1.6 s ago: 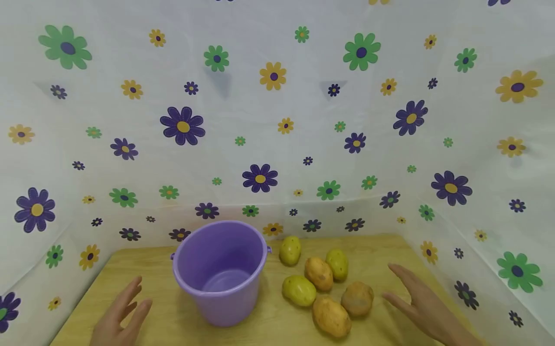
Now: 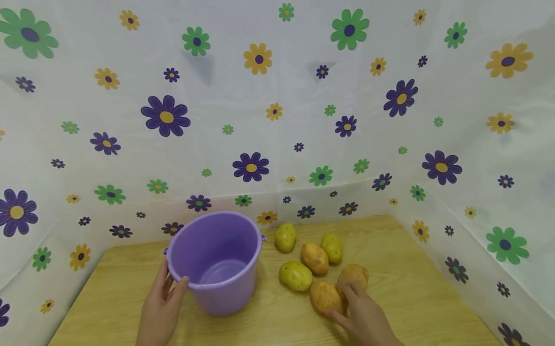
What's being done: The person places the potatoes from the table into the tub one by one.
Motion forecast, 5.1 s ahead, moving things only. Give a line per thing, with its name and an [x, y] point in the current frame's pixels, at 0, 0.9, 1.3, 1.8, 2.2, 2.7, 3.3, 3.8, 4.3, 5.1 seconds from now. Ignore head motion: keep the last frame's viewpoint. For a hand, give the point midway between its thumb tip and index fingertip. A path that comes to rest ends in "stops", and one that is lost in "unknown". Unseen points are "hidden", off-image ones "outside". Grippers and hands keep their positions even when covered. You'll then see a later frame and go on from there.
long brown potato: [326, 299] [329, 295] [330, 293] [332, 292] [336, 284] [338, 271] [327, 255] [309, 237] [281, 227] [231, 233]
right hand: [330, 296] [334, 293] [335, 291] [336, 289] [340, 282] [340, 269] [332, 253] [313, 237] [287, 227] [239, 231]

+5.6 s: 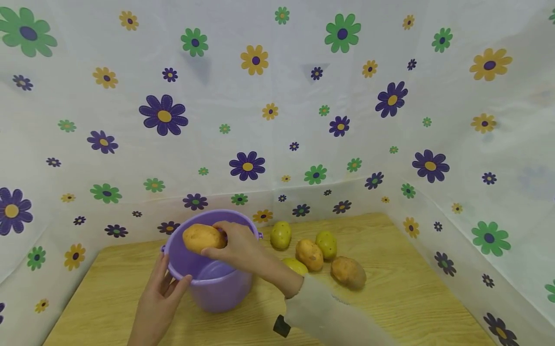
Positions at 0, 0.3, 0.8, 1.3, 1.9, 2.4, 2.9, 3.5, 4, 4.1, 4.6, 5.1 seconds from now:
long brown potato: [203, 239] [197, 243] [212, 273] stops
right hand: [211, 237] [206, 241] [206, 249] [211, 246] [240, 229] [277, 224] [315, 223] [354, 225] [362, 230] [362, 232] [356, 251] [353, 264]

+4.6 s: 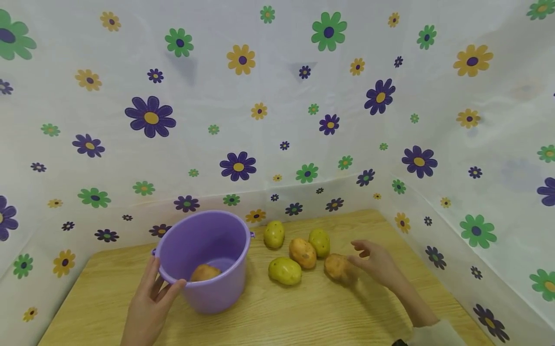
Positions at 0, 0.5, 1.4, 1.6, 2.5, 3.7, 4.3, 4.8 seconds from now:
dusky brown potato: [341, 269] [341, 268] [339, 269] [339, 269] [343, 257] [348, 220] [335, 217] [306, 217]
right hand: [348, 248] [346, 262] [343, 266] [343, 266] [345, 255] [351, 218] [339, 216] [311, 216]

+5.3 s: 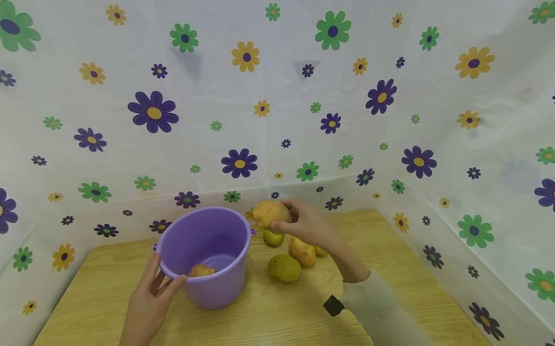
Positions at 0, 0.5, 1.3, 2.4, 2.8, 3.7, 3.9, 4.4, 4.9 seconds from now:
dusky brown potato: [271, 215] [233, 223] [210, 232] [230, 257] stops
right hand: [275, 214] [239, 221] [216, 229] [223, 228] [232, 223] [269, 216] [276, 215] [302, 214] [330, 217]

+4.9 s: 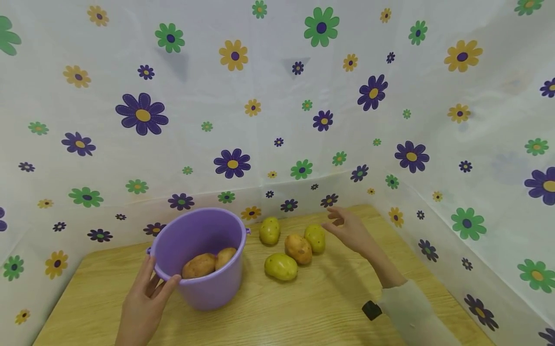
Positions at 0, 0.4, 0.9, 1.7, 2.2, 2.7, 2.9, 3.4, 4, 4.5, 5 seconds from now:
yellow-green potato: [315, 238] [315, 238] [315, 238] [312, 236] [311, 234] [311, 236] [312, 237] [314, 236] [317, 227] [321, 218] [322, 204]
right hand: [324, 215] [331, 218] [327, 230] [321, 239] [318, 235] [317, 236] [317, 236] [320, 234] [322, 231] [324, 220] [325, 208]

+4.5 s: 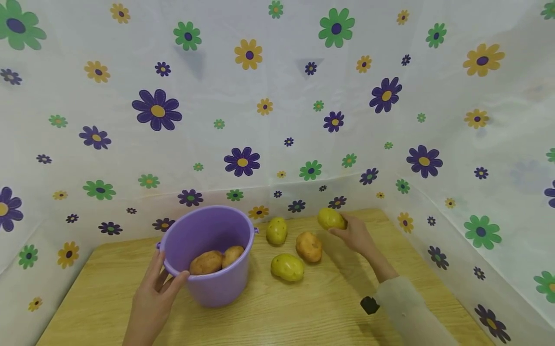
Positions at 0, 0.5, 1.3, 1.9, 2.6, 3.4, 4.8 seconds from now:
yellow-green potato: [331, 220] [332, 207] [331, 183] [325, 185] [296, 190] [263, 202] [212, 240]
right hand: [332, 222] [334, 209] [333, 186] [328, 188] [298, 195] [264, 205] [220, 239]

